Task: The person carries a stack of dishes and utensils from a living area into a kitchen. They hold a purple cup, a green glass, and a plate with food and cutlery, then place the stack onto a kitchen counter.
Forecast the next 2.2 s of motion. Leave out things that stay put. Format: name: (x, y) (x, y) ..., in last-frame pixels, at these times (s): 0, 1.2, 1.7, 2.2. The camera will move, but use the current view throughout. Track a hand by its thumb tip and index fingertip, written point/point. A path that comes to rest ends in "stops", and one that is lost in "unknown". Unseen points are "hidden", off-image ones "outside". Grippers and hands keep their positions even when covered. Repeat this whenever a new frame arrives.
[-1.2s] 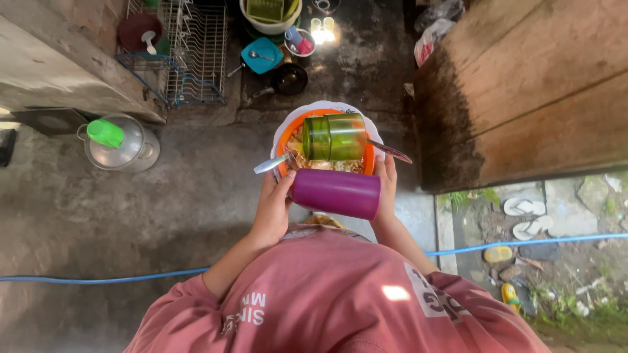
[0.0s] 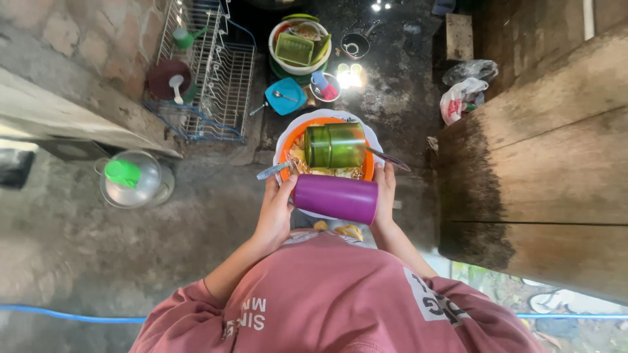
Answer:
left hand: (298, 173)/(291, 166) (235, 52)/(235, 54) (223, 7)/(221, 12) (245, 9)/(246, 12)
right hand: (383, 165)/(390, 164) (305, 59)/(310, 55) (292, 47)/(304, 44) (304, 24)/(307, 20)

